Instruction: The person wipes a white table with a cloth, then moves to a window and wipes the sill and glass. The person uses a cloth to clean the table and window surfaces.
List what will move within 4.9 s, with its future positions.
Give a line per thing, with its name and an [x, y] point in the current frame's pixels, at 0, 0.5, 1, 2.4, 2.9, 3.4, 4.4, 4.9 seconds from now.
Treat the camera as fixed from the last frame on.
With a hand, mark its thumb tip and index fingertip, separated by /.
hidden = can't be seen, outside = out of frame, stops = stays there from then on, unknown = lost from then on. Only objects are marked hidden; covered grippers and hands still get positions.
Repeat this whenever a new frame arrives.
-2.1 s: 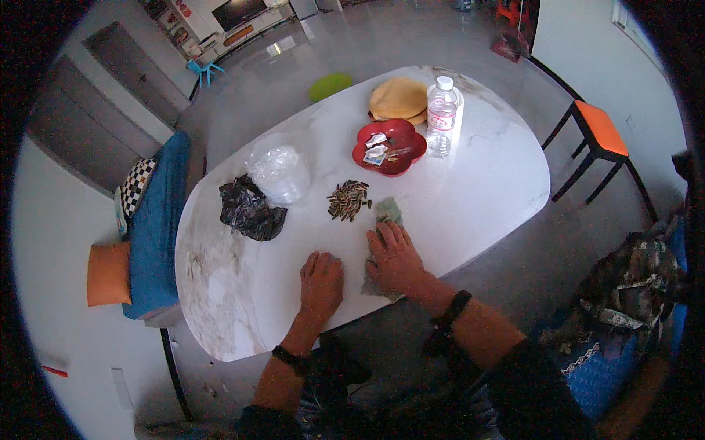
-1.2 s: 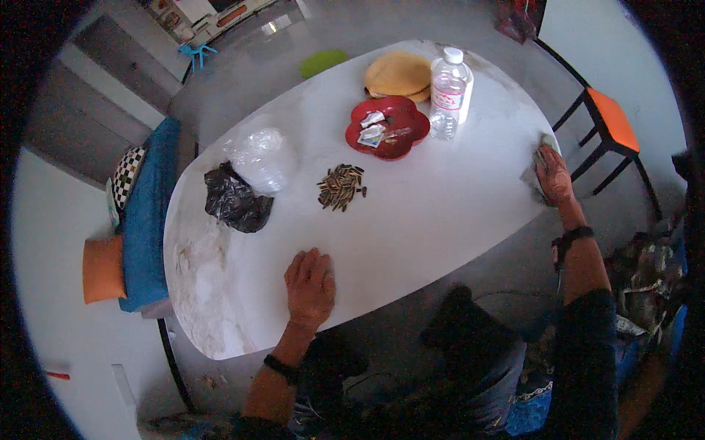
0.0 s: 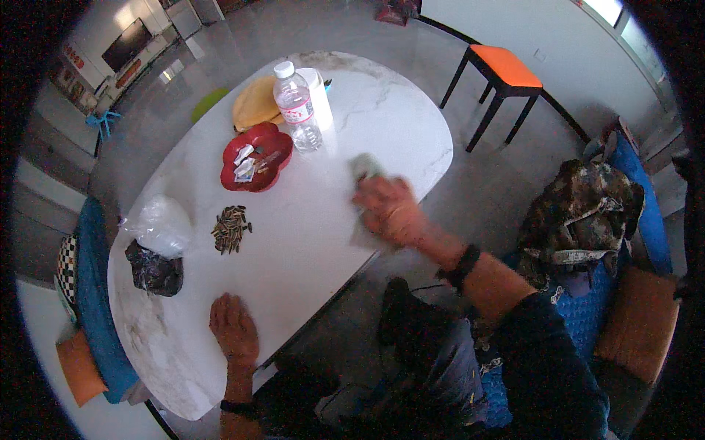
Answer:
gray-green cleaning cloth: [369, 192] [431, 127] [375, 133] [445, 157] [335, 228] [239, 295] [173, 350] [181, 362]
left hand: [243, 314]/[235, 299] [243, 317]/[234, 302] [247, 316]/[237, 300] [254, 313]/[243, 298] [252, 304]/[244, 290] [248, 327]/[238, 312] [189, 361]/[181, 354] [185, 386]/[170, 386]
right hand: [369, 216]/[359, 199] [425, 122]/[426, 109] [370, 147]/[365, 130] [442, 145]/[441, 129] [328, 245]/[324, 225] [256, 330]/[239, 312] [306, 269]/[296, 251] [301, 268]/[294, 243]

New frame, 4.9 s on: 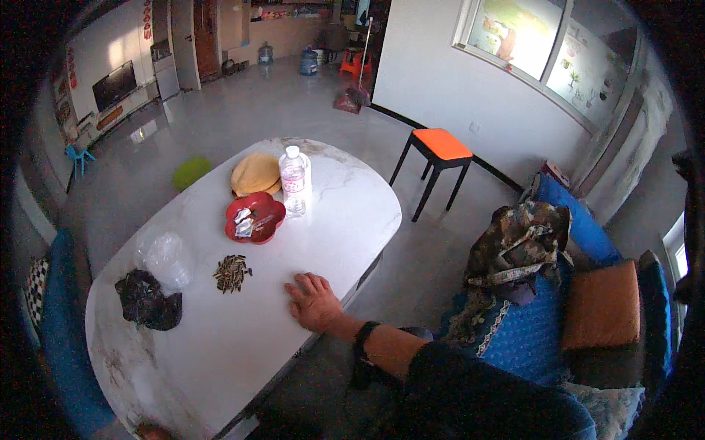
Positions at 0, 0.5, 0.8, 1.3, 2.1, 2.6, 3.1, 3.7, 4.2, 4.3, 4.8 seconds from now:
gray-green cleaning cloth: [160, 391] [167, 404] [172, 412] [224, 386] [340, 359] [407, 206] [467, 176] [537, 154] [556, 158] [566, 160] [569, 168]
left hand: [157, 421]/[141, 418] [173, 430]/[165, 429] [197, 413]/[183, 407] [249, 390]/[238, 381] [344, 379]/[346, 356] [404, 203]/[395, 196] [465, 158]/[453, 157] [448, 166]/[445, 166] [420, 110]/[415, 114] [433, 98]/[428, 102] [468, 101]/[463, 103]
right hand: [294, 304]/[289, 284] [289, 305]/[287, 285] [292, 303]/[287, 284] [297, 308]/[290, 287] [309, 322]/[299, 304] [413, 215]/[391, 227] [473, 161]/[447, 174] [538, 151]/[530, 149] [561, 156]/[556, 157] [566, 159]/[564, 160] [571, 166]/[569, 167]

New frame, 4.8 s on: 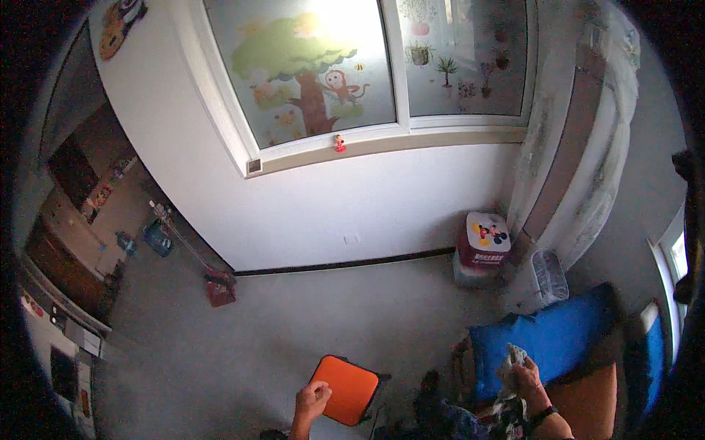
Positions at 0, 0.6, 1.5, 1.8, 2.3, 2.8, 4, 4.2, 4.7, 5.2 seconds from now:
gray-green cleaning cloth: [511, 367] [494, 278] [508, 149] [530, 141] [539, 148] [523, 142] [484, 145] [456, 147] [448, 145] [422, 150]
left hand: [330, 389]/[326, 385] [345, 328]/[342, 327] [348, 249]/[343, 250] [364, 241]/[359, 243] [372, 235]/[368, 238] [378, 225]/[376, 227] [377, 170]/[376, 169] [369, 165]/[368, 163] [334, 160]/[324, 155] [341, 161]/[330, 157]
right hand: [514, 365]/[512, 354] [496, 277]/[494, 265] [509, 154]/[514, 152] [530, 146]/[533, 140] [539, 156]/[542, 149] [518, 148]/[520, 143] [483, 155]/[483, 150] [459, 158]/[457, 151] [452, 150]/[454, 144] [425, 158]/[425, 153]

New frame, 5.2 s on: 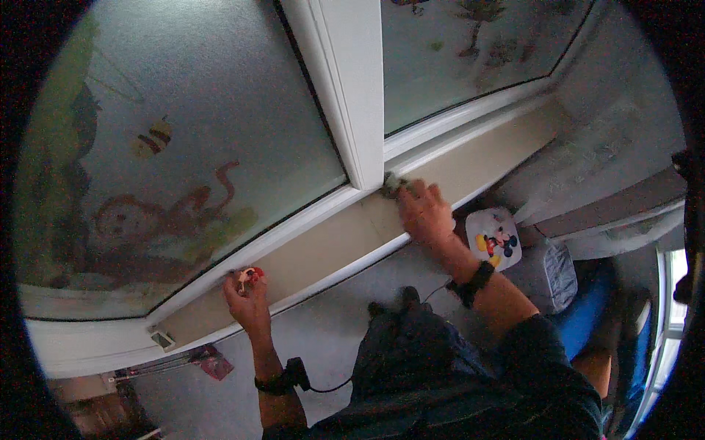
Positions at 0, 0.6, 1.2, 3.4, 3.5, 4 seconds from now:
gray-green cleaning cloth: [397, 187] [442, 152] [291, 265] [370, 292] [372, 294] [364, 304]
small red figurine: [251, 276] [250, 278] [235, 330] [314, 247] [316, 244] [325, 236]
left hand: [260, 279]/[235, 271] [253, 274]/[241, 272] [240, 323]/[236, 320] [314, 239]/[310, 240] [318, 236]/[314, 237] [331, 234]/[321, 221]
right hand: [408, 208]/[405, 196] [456, 164]/[457, 152] [298, 285]/[292, 273] [389, 272]/[359, 266] [392, 274]/[361, 267] [372, 298]/[354, 294]

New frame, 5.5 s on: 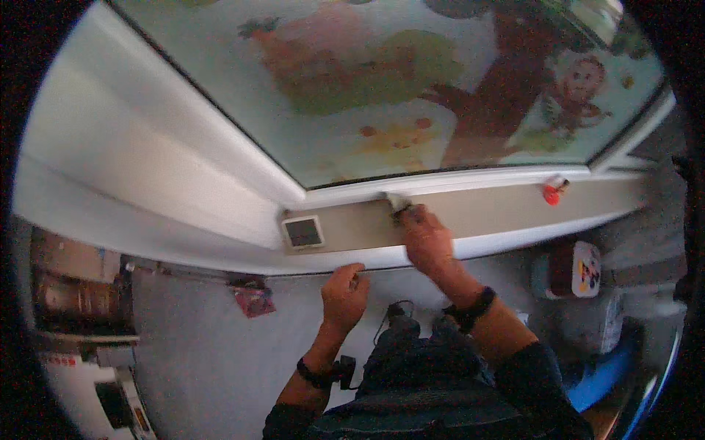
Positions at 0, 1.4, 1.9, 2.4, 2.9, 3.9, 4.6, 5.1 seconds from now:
gray-green cleaning cloth: [401, 209] [341, 211] [327, 217] [298, 221] [294, 241] [300, 249] [429, 209] [320, 240]
small white digital clock: [303, 232] [283, 316] [276, 327] [272, 329] [283, 318] [272, 327] [275, 318] [291, 307]
left hand: [366, 278]/[358, 267] [308, 321]/[266, 305] [297, 331]/[256, 318] [294, 334]/[254, 319] [304, 324]/[265, 308] [293, 329]/[257, 317] [297, 326]/[262, 308] [308, 323]/[278, 297]
right hand: [416, 232]/[409, 215] [344, 235]/[339, 219] [339, 233]/[334, 216] [313, 238]/[310, 224] [309, 260]/[301, 248] [311, 258]/[300, 246] [442, 227]/[433, 208] [333, 253]/[326, 241]

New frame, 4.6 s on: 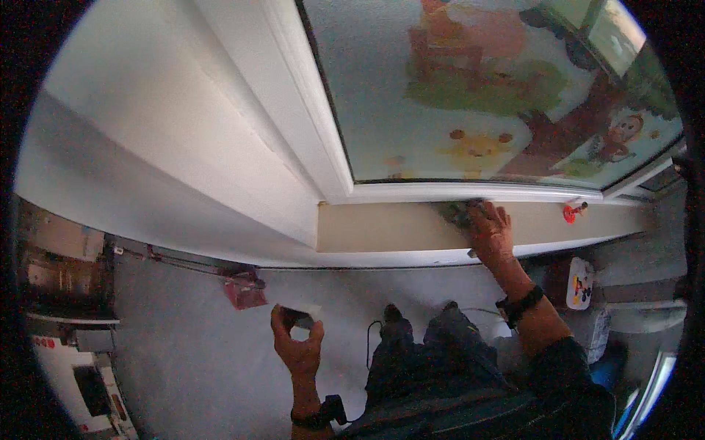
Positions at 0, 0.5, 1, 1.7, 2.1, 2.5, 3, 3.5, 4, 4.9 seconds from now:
gray-green cleaning cloth: [459, 213] [349, 235] [447, 250] [536, 194] [496, 194] [444, 195] [357, 201] [402, 233] [480, 253] [470, 249]
small white digital clock: [297, 317] [315, 306] [343, 277] [378, 270] [367, 277] [352, 282] [332, 292] [351, 262] [386, 223] [337, 221]
left hand: [319, 325]/[280, 305] [332, 322]/[300, 294] [356, 294]/[326, 261] [390, 286]/[362, 252] [381, 291]/[352, 260] [368, 294]/[336, 267] [348, 302]/[315, 277] [366, 276]/[332, 243] [401, 234]/[365, 205] [356, 227]/[317, 208]
right hand: [470, 232]/[464, 212] [361, 250]/[355, 236] [459, 258]/[456, 243] [534, 201]/[542, 187] [498, 203]/[505, 181] [448, 203]/[453, 184] [369, 208]/[366, 194] [419, 248]/[414, 240] [493, 270]/[491, 255] [488, 265]/[483, 250]

